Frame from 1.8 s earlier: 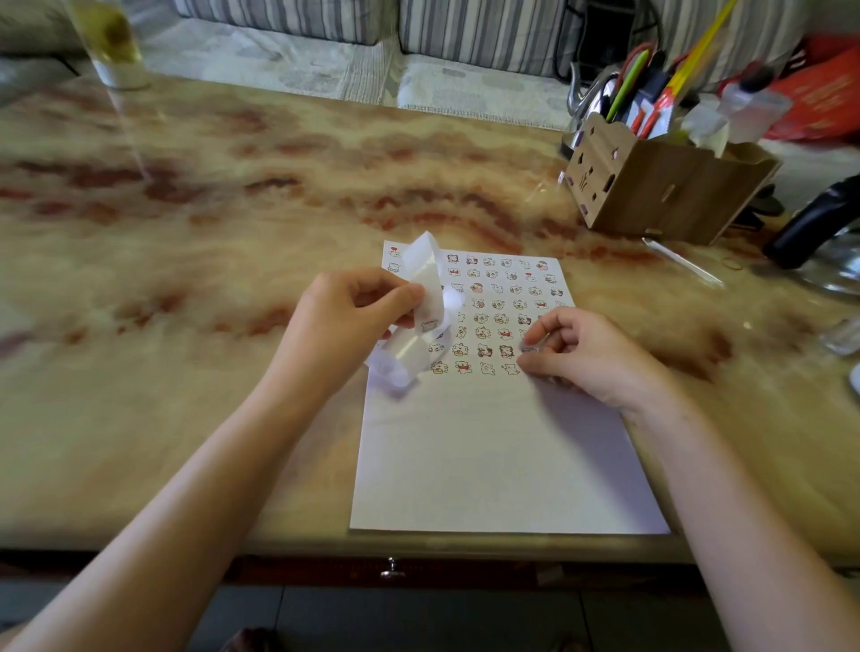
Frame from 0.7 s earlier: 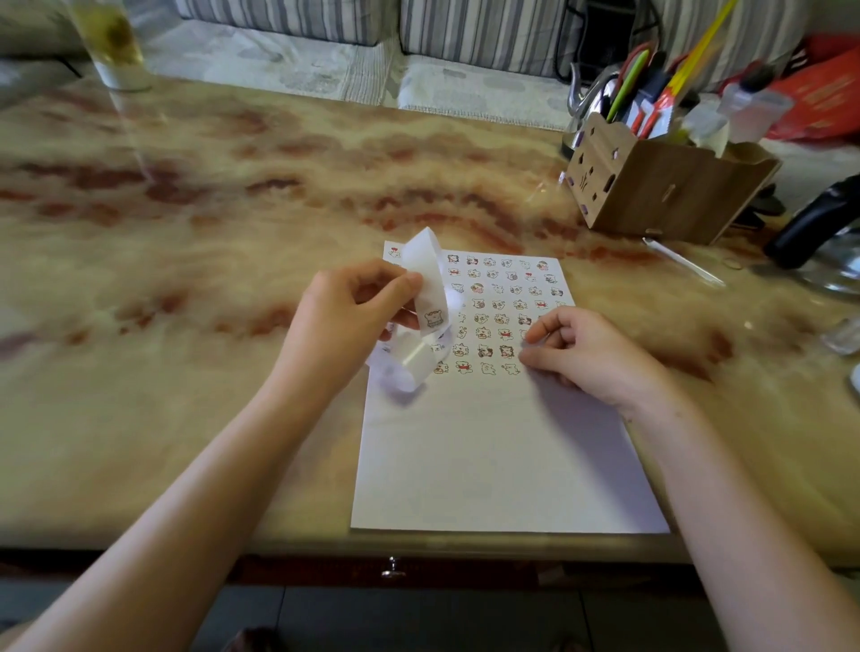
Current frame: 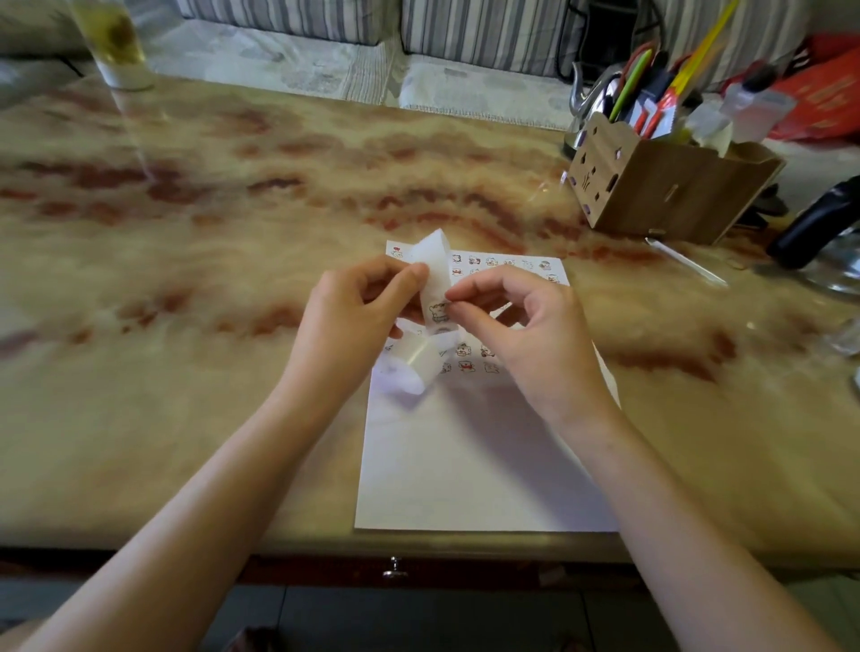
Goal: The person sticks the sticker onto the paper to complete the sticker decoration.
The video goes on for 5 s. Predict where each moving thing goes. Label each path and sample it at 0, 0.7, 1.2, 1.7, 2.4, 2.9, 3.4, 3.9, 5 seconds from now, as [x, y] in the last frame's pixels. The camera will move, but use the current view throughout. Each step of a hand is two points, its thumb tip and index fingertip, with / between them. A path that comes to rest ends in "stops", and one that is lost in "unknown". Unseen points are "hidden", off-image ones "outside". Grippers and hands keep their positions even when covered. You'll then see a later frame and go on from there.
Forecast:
small square-pattern sticker: [439, 312] [452, 312] [454, 312] [543, 353] [541, 369] stops
left hand: [417, 267]/[433, 288] [436, 287]/[447, 299] [428, 286]/[439, 305] stops
right hand: [448, 307]/[445, 299] [458, 303]/[458, 301] [461, 305]/[466, 307] [541, 345]/[544, 346] [535, 361]/[539, 364] [534, 365]/[539, 368] [531, 365]/[553, 344] [533, 371]/[551, 348] [522, 357]/[547, 345]

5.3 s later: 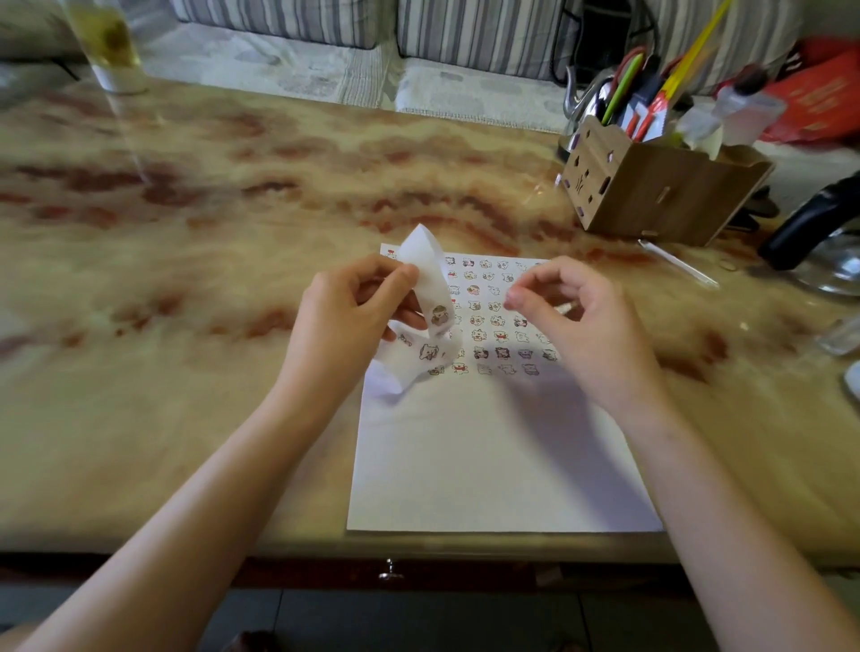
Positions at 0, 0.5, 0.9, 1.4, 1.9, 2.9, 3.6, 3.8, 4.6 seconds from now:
small round cartoon sticker: [439, 315] [445, 315] [450, 315] [450, 315] [449, 316] [556, 369] [554, 370] stops
left hand: [405, 270]/[422, 287] [414, 266]/[436, 294] [435, 291]/[443, 308] [435, 289]/[449, 309] [429, 288]/[440, 309] [414, 285]/[428, 305] stops
right hand: [509, 289]/[512, 296] [450, 308]/[453, 298] [456, 306]/[455, 300] [459, 307]/[457, 297] [460, 307]/[461, 309] [550, 361]/[553, 365] [550, 369]/[554, 371] [544, 372]/[552, 368] [539, 375]/[560, 355]

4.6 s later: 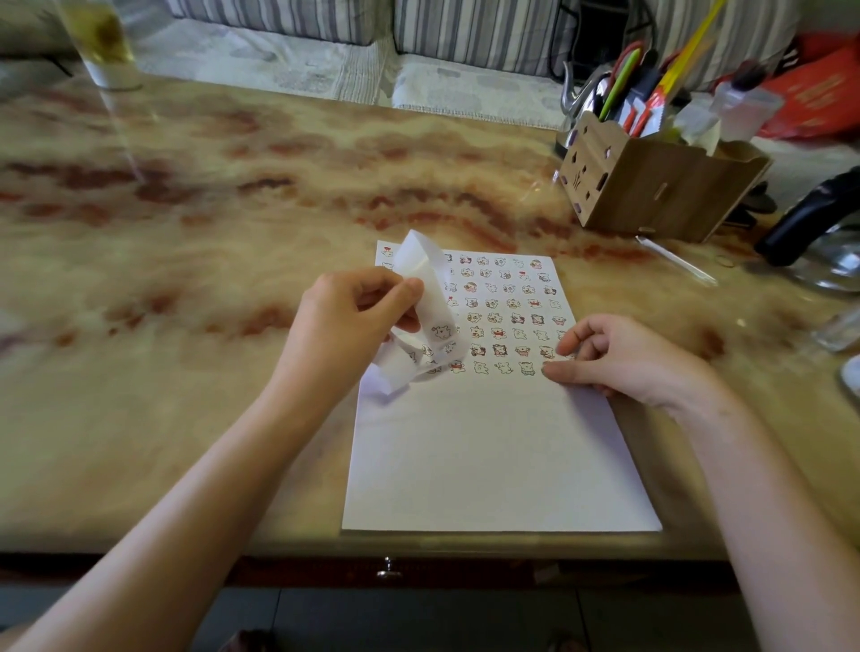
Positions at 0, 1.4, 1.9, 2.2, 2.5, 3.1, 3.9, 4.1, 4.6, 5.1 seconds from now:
white sticker backing strip: [434, 311] [436, 301] [452, 311] [455, 317] [458, 318] [455, 321] [447, 321] stops
small round cartoon sticker: [441, 332] [443, 316] [455, 310] [455, 311] [458, 312] [454, 317] [529, 288] [581, 339] [579, 371] [577, 372]
left hand: [410, 280]/[425, 300] [410, 261]/[430, 290] [443, 292]/[452, 308] [447, 294]/[456, 308] [449, 296]/[460, 308] [444, 295]/[453, 311] [429, 292]/[438, 313] stops
right hand: [536, 372]/[557, 353] [449, 313]/[455, 294] [465, 305]/[462, 296] [462, 307]/[462, 300] [463, 311]/[466, 301] [463, 312]/[465, 306] [532, 288]/[536, 284] [580, 338]/[583, 337] [577, 364]/[580, 365] [572, 366]/[576, 367]

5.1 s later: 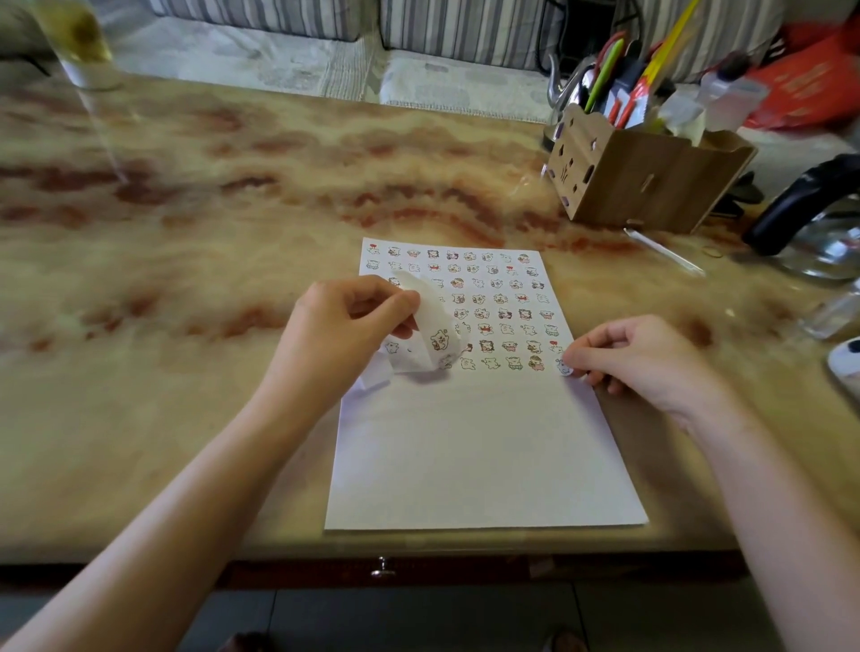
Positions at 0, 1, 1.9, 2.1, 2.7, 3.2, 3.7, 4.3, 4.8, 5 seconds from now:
white sticker backing strip: [431, 320] [431, 320] [415, 311] [416, 307] [418, 307] [411, 314] [412, 312] [406, 306] [357, 300] [351, 300]
small round cartoon sticker: [439, 340] [439, 339] [421, 327] [420, 322] [418, 308] [412, 310] [411, 311] [403, 312] [378, 358] [364, 373]
small round cartoon sticker: hidden hidden [430, 349] [430, 344] [428, 332] [416, 337] [419, 336] [414, 332] [358, 318] [351, 316]
left hand: [407, 292]/[420, 312] [406, 293]/[419, 314] [389, 280]/[402, 301] [389, 275]/[400, 299] [401, 280]/[413, 301] [408, 287]/[415, 302] [403, 285]/[411, 302] [394, 284]/[402, 302] [340, 274]/[350, 284] [338, 275]/[345, 284]
right hand: [560, 360]/[563, 361] [551, 358]/[568, 355] [566, 304]/[566, 314] [486, 300]/[485, 302] [429, 297]/[428, 288] [422, 303]/[420, 297] [421, 301]/[421, 299] [417, 299]/[422, 303] [385, 355]/[388, 354] [372, 364]/[377, 367]

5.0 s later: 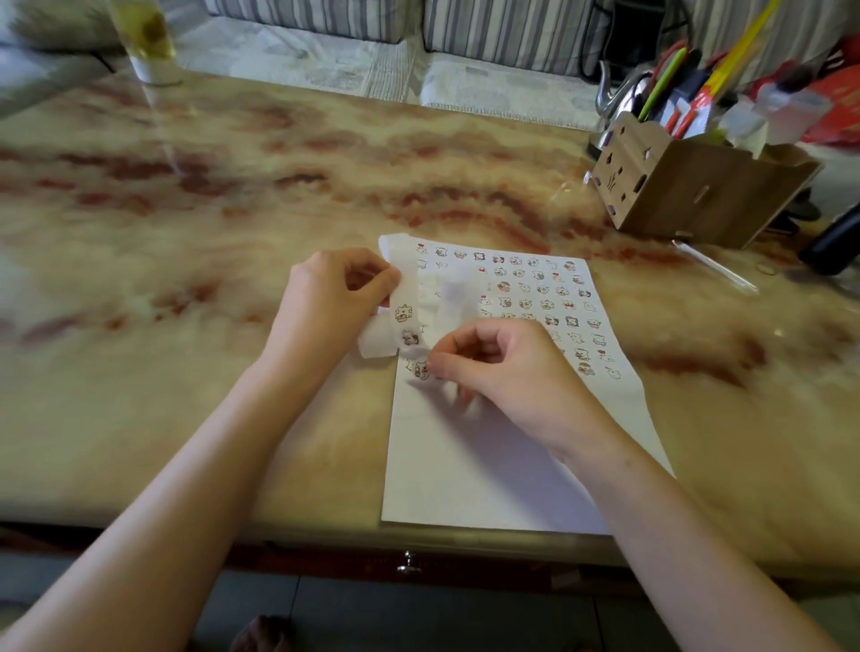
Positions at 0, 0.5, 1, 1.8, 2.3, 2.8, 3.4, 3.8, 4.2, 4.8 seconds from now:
white sticker backing strip: [404, 297] [414, 297] [415, 298] [417, 298] [419, 298] [419, 296] [420, 287] [436, 289] [443, 292] [449, 300]
small round cartoon sticker: [422, 370] [414, 384] stops
small round cartoon sticker: [403, 313] [415, 314] [418, 316] [420, 315] [422, 317] [422, 314] [423, 300] [440, 303] [445, 306] [453, 301]
left hand: [394, 272]/[400, 281] [399, 270]/[405, 283] [400, 270]/[406, 283] [401, 270]/[407, 283] [403, 272]/[412, 285] [403, 269]/[412, 284] [398, 257]/[410, 271] [419, 257]/[428, 270] [425, 258]/[436, 273] [448, 276]/[453, 291]
right hand: [426, 361]/[431, 365] [416, 376]/[418, 382] [418, 373]/[418, 377] [416, 377]/[418, 382] [412, 380]/[422, 381] [401, 377]/[435, 358] [438, 342]/[447, 336] [453, 291]/[457, 277] [453, 301]/[454, 293] [459, 295]/[460, 287]

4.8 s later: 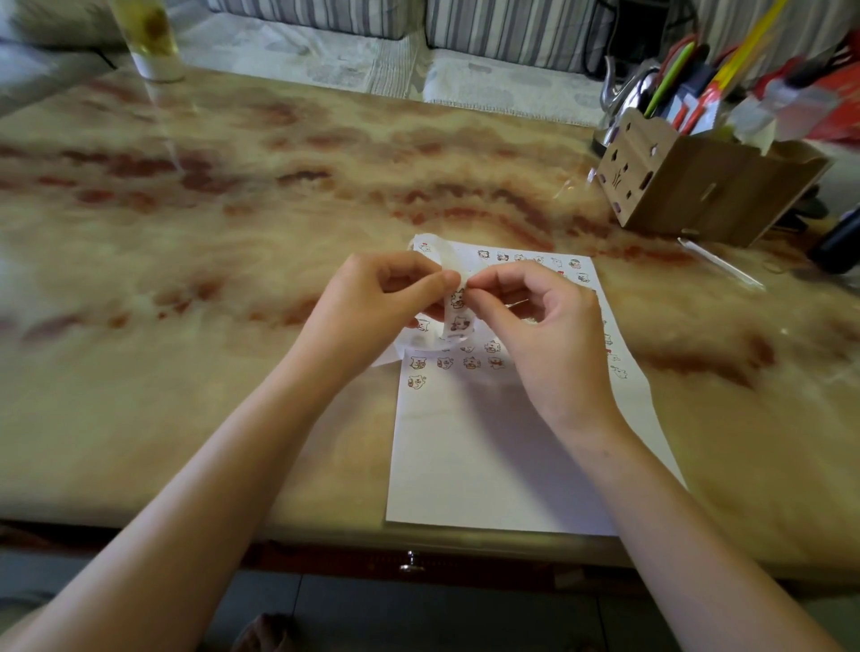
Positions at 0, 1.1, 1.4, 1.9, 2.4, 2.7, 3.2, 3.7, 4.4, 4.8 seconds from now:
small round cartoon sticker: [458, 300] [449, 379] stops
left hand: [453, 275]/[458, 289] [429, 268]/[436, 288] [429, 267]/[437, 287] [429, 266]/[437, 284] [429, 268]/[437, 286] [430, 268]/[438, 286] [429, 267]/[437, 287] [427, 269]/[435, 287] [429, 268]/[436, 288] [421, 258]/[432, 277]
right hand: [464, 293]/[466, 285] [454, 370]/[454, 372] [452, 379]/[450, 381] [450, 378]/[450, 383] [450, 377]/[450, 385] [447, 380]/[454, 384] [441, 364]/[467, 357] [440, 378]/[463, 360] [421, 371]/[463, 359] [466, 325]/[475, 328]

